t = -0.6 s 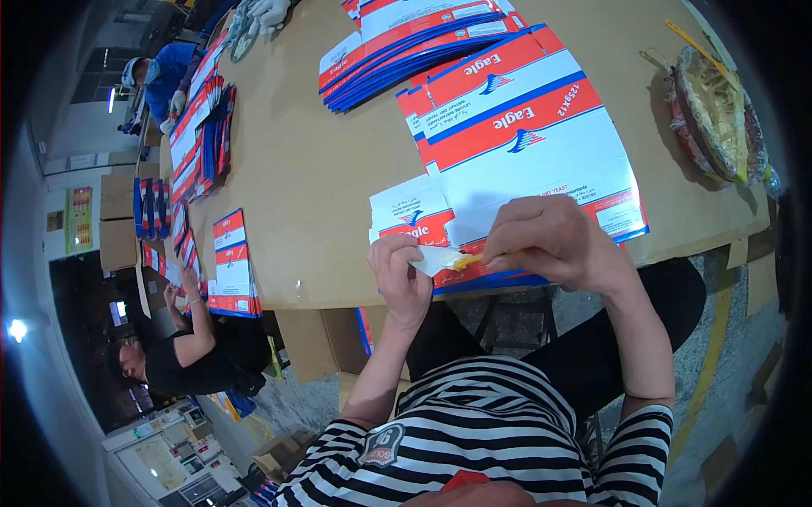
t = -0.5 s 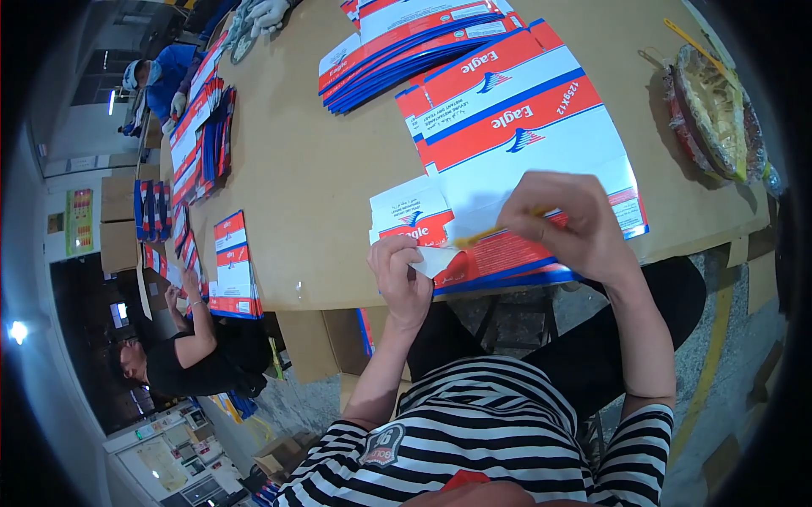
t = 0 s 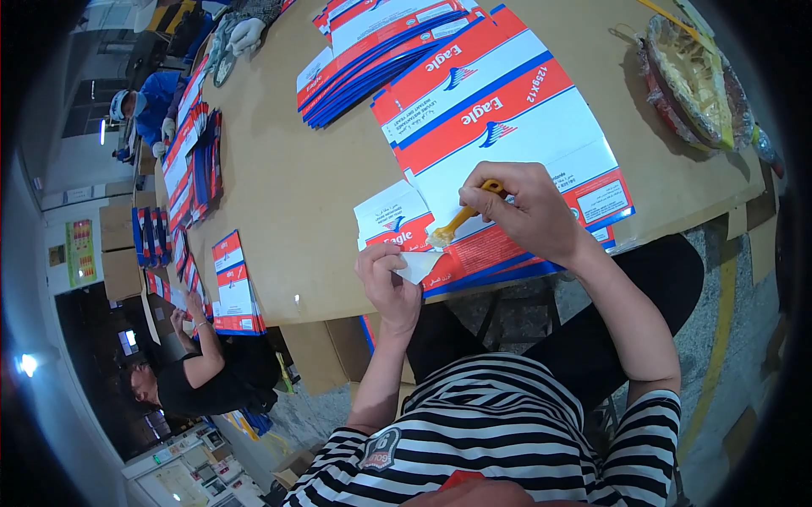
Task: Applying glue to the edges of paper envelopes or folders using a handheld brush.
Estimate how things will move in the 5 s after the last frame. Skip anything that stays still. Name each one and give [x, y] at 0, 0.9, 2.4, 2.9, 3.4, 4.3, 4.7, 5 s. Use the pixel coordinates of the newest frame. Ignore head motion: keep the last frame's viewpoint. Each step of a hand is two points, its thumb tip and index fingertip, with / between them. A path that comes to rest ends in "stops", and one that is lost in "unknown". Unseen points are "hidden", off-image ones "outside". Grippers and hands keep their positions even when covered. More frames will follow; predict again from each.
yellow glue brush: [464, 214] [468, 209] [468, 216] [459, 242] [475, 186] [463, 219] [466, 217] [514, 149]
left hand: [407, 262]/[400, 265] [409, 260]/[401, 265] [411, 260]/[401, 266] [407, 260]/[401, 264] [403, 259]/[398, 266] [408, 258]/[398, 266] [409, 258]/[398, 265] [411, 245]/[395, 235]
right hand: [465, 194]/[473, 201] [471, 181]/[480, 195] [472, 196]/[481, 200] [461, 241]/[468, 232] [498, 149]/[482, 162] [459, 196]/[471, 208] [460, 194]/[474, 206] [541, 112]/[533, 127]

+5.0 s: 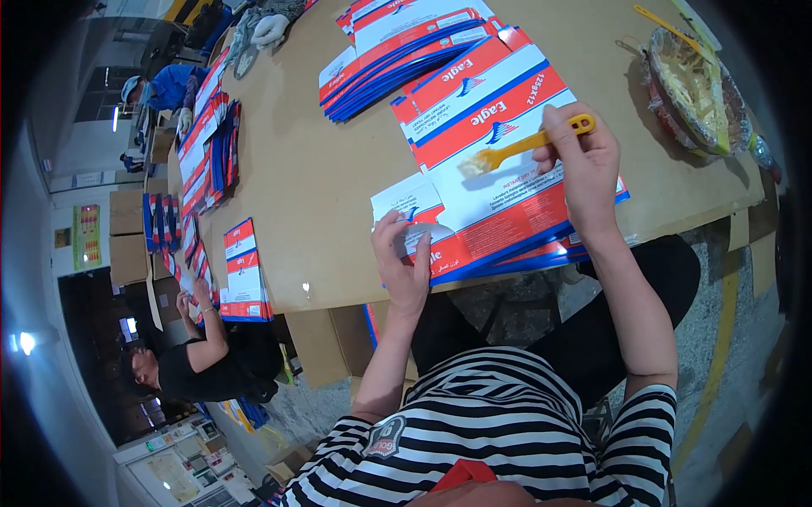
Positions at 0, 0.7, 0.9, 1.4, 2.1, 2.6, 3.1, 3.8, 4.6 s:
yellow glue brush: [523, 146] [512, 147] [524, 133] [748, 143] [730, 129] [741, 143] stops
stack of flat red, white and blue Eagle cartons: [502, 160] [505, 158] [505, 158] [505, 158] [505, 158] [505, 158] [505, 158] [474, 186] [449, 114]
left hand: [422, 236]/[408, 225] [477, 257]/[439, 196] [483, 263]/[448, 192] [475, 258]/[447, 191] [478, 259]/[447, 199] [484, 259]/[453, 198] [467, 262]/[435, 207] [401, 241]/[346, 211] [387, 216]/[351, 192]
right hand: [547, 113]/[540, 127] [546, 111]/[537, 121] [571, 110]/[548, 116] [761, 155]/[760, 148] [744, 149]/[761, 152] [625, 144]/[641, 117] [571, 137]/[595, 126] [547, 179]/[549, 144] [537, 126]/[533, 84]

